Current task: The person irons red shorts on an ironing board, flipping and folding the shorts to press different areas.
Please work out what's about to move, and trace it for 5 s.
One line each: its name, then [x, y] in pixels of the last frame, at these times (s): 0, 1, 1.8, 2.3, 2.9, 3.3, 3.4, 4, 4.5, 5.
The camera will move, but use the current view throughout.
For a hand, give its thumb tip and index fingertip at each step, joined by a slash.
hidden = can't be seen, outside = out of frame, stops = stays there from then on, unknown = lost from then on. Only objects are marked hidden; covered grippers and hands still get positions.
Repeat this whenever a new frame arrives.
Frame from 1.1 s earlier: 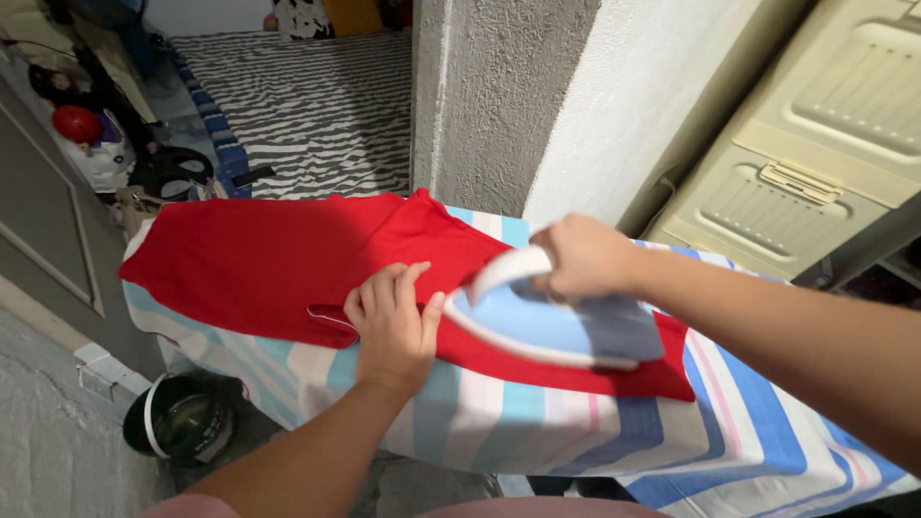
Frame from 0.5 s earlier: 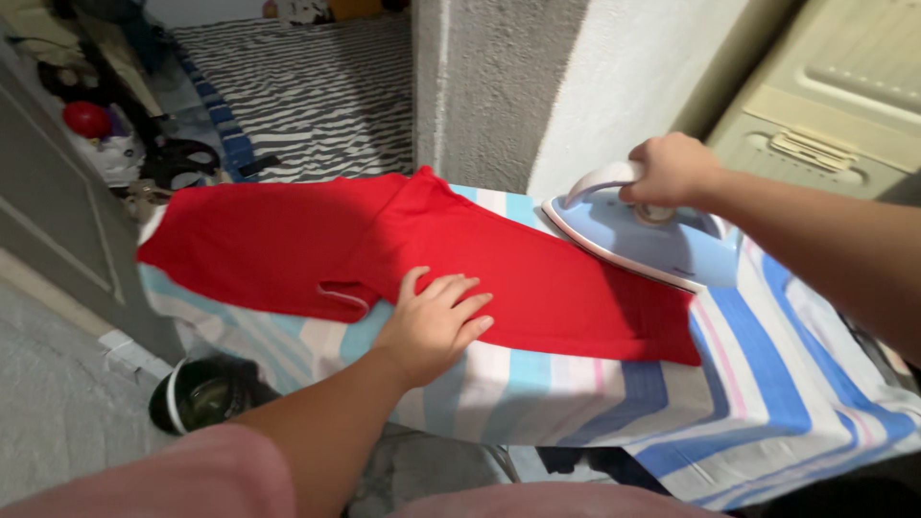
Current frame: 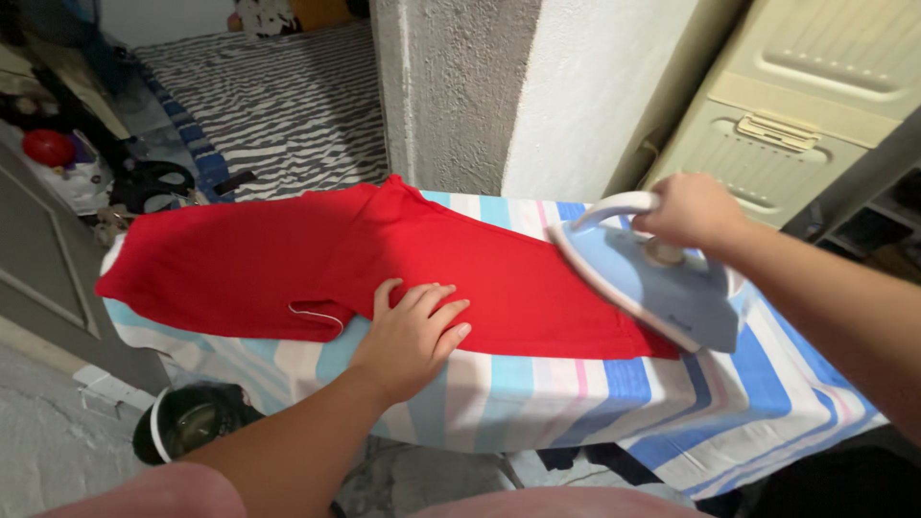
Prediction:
light blue and white iron: [655, 276] [580, 324] [507, 303] [542, 254] [626, 225] [662, 337] [672, 328] [782, 306] [802, 301] [776, 249]
red shorts: [377, 262] [377, 262] [377, 262] [377, 262] [377, 262] [377, 262] [377, 262] [391, 261] [423, 270] [422, 270]
left hand: [460, 331]/[460, 305] [418, 291]/[404, 256] [366, 272]/[341, 244] [407, 309]/[415, 299] [426, 314]/[427, 296] [442, 322]/[435, 299] [442, 323]/[435, 300] [598, 379]/[638, 365] [786, 437]/[858, 394] [342, 251]/[344, 239]
right hand: [634, 228]/[654, 213] [558, 296]/[561, 275] [475, 271]/[490, 249] [515, 213]/[529, 196] [603, 186]/[618, 163] [642, 291]/[658, 259] [650, 276]/[672, 254] [801, 254]/[830, 257] [769, 227]/[773, 215] [557, 257]/[567, 239]

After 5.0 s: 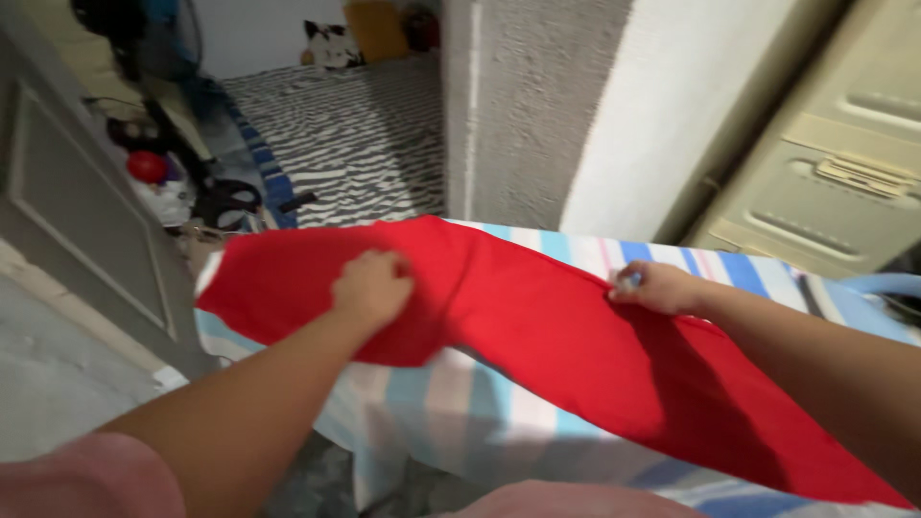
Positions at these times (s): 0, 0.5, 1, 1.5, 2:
red shorts: [475, 302] [467, 297] [459, 302] [385, 254] [414, 214]
left hand: [403, 280]/[404, 268] [283, 267]/[261, 246] [273, 194]/[295, 206] outside [233, 65]/[296, 75]
right hand: [611, 298]/[620, 279] [533, 289]/[550, 273] [494, 266]/[498, 279] [489, 221]/[478, 236] [512, 101]/[473, 114]

